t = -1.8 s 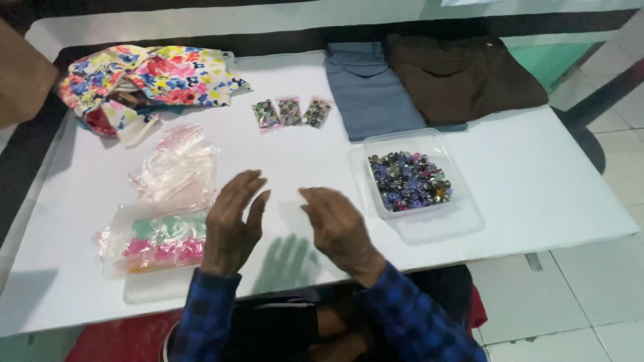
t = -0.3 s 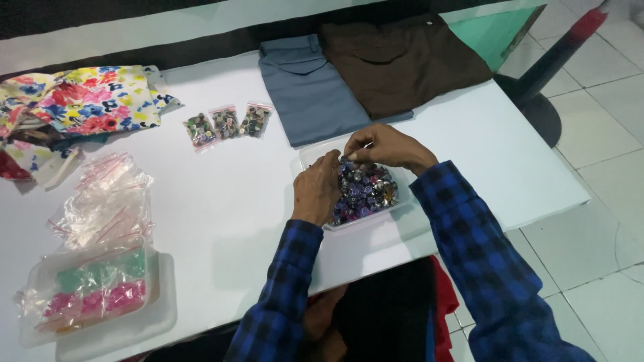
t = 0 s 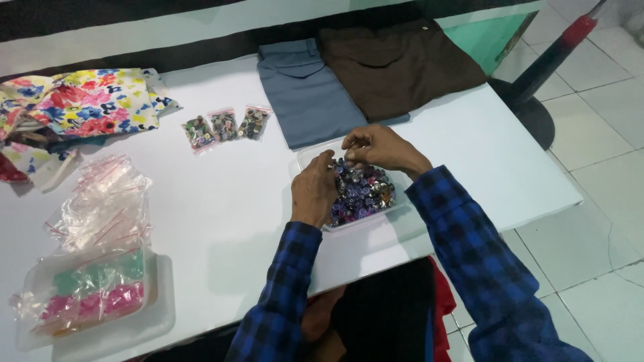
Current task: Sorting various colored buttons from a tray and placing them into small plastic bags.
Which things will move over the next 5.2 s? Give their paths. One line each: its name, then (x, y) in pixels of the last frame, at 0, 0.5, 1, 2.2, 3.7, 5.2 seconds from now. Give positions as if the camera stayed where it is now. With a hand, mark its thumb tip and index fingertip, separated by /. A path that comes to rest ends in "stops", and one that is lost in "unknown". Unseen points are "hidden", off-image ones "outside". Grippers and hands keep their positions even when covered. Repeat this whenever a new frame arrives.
left hand: (329, 173)/(333, 153) (327, 168)/(327, 151) (341, 174)/(343, 166) (336, 172)/(337, 165) (342, 177)/(339, 165) (330, 166)/(331, 157)
right hand: (348, 160)/(343, 152) (341, 162)/(338, 162) (346, 169)/(336, 173) (359, 168)/(354, 163) (346, 161)/(341, 160) (349, 181)/(344, 181)

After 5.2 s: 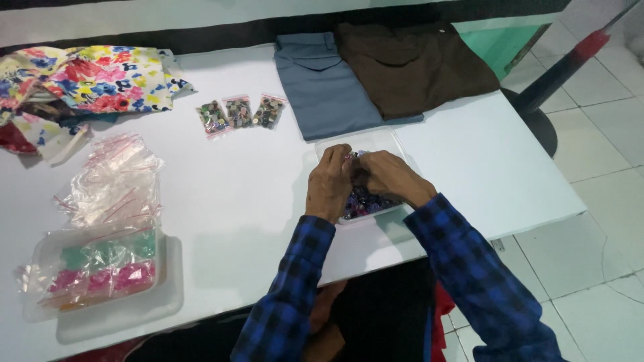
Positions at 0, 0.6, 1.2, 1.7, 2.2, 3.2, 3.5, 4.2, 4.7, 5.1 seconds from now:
bunch of pink buttons: (350, 158) (362, 155) (253, 211) (252, 210) (255, 209) stops
left hand: (348, 160)/(349, 151) (363, 161)/(358, 155) (247, 215)/(246, 212) (251, 214)/(248, 207) (249, 215)/(250, 209) (277, 194)/(274, 184) (354, 173)/(359, 167) (345, 173)/(357, 156) (348, 170)/(357, 155) (361, 169)/(358, 159)
right hand: (365, 176)/(360, 176) (365, 158)/(360, 152) (253, 209)/(253, 205) (256, 211)/(252, 202) (254, 213)/(249, 203) (367, 152)/(361, 149) (380, 158)/(378, 153) (382, 148)/(368, 152) (379, 158)/(375, 157) (368, 162)/(358, 162)

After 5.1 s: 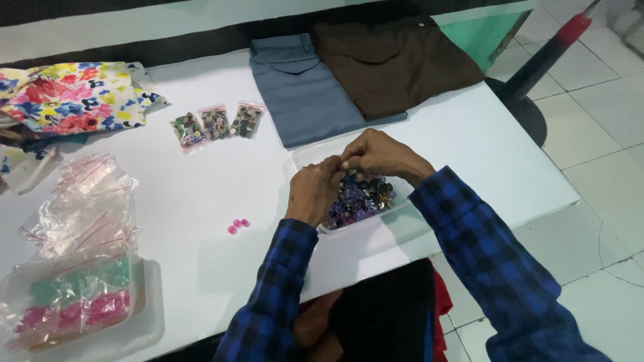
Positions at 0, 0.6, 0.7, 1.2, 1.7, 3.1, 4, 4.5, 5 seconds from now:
left hand: (341, 174)/(338, 164) (335, 175)/(337, 164) (336, 175)/(337, 165) (334, 175)/(337, 167) (334, 176)/(336, 166) (344, 173)/(342, 164) (236, 246)/(232, 242) (232, 247)/(223, 236) (233, 244)/(223, 228)
right hand: (347, 166)/(336, 167) (359, 157)/(353, 155) (359, 162)/(351, 162) (357, 160)/(349, 161) (353, 162)/(350, 163) (343, 166)/(339, 165) (234, 243)/(228, 239) (238, 244)/(235, 222) (238, 242)/(237, 214)

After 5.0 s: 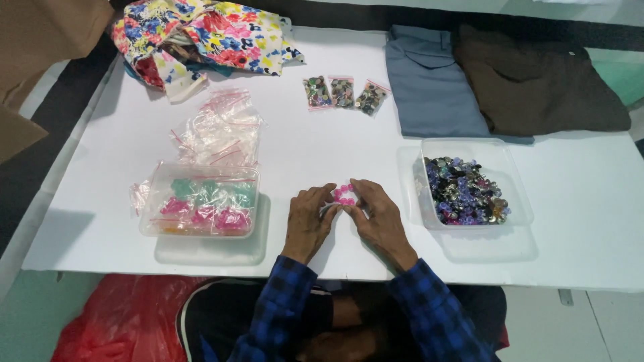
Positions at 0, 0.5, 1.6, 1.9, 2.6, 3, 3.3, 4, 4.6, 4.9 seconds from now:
left hand: (339, 205)/(335, 188) (339, 204)/(336, 188) (336, 206)/(341, 197) (337, 209)/(337, 192) (331, 209)/(335, 191) (332, 210)/(333, 190) (331, 209)/(329, 191) (333, 209)/(331, 189) (336, 211)/(331, 187) (369, 206)/(365, 188)
right hand: (346, 205)/(352, 180) (345, 204)/(347, 180) (342, 206)/(342, 190) (341, 208)/(344, 188) (344, 209)/(348, 184) (348, 210)/(352, 182) (351, 210)/(357, 184) (352, 209)/(358, 185) (354, 215)/(360, 191) (379, 231)/(379, 212)

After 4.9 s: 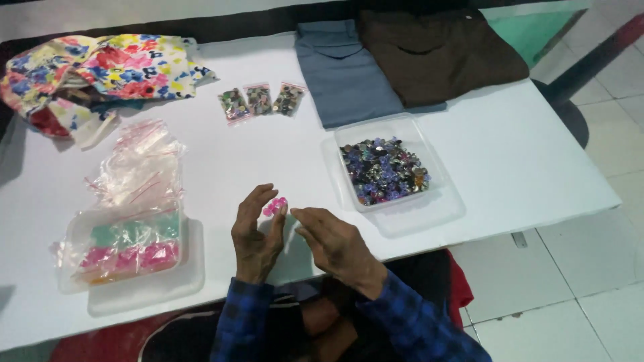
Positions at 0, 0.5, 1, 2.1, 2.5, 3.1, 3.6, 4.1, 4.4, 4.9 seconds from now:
left hand: (285, 207)/(276, 190) (374, 167)/(378, 161) (364, 161)/(377, 145) (363, 155)/(370, 137) (378, 164)/(378, 154) stops
right hand: (295, 229)/(288, 211) (410, 153)/(401, 152) (391, 153)/(391, 155) (376, 143)/(371, 145) (383, 152)/(375, 156) (406, 158)/(389, 155) (409, 157)/(402, 154) (398, 160)/(395, 154) (406, 146)/(399, 150) (399, 161)/(396, 154)

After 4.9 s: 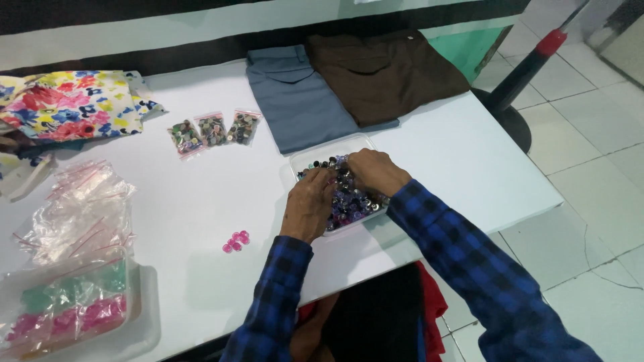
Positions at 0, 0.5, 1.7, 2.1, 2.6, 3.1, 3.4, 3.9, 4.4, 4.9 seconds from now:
left hand: (335, 184)/(336, 175) (334, 183)/(337, 176) (338, 184)/(336, 169) (338, 183)/(336, 175) (232, 260)/(228, 255) (231, 258)/(218, 239) (232, 259)/(227, 239) (232, 259)/(227, 241) (221, 265)/(207, 247) (155, 261)/(127, 239)
right hand: (361, 180)/(358, 173) (359, 177)/(354, 174) (348, 174)/(341, 167) (341, 179)/(334, 172) (244, 264)/(237, 261) (236, 259)/(228, 242) (236, 256)/(230, 233) (237, 257)/(229, 236) (230, 258)/(236, 223) (131, 229)/(119, 217)

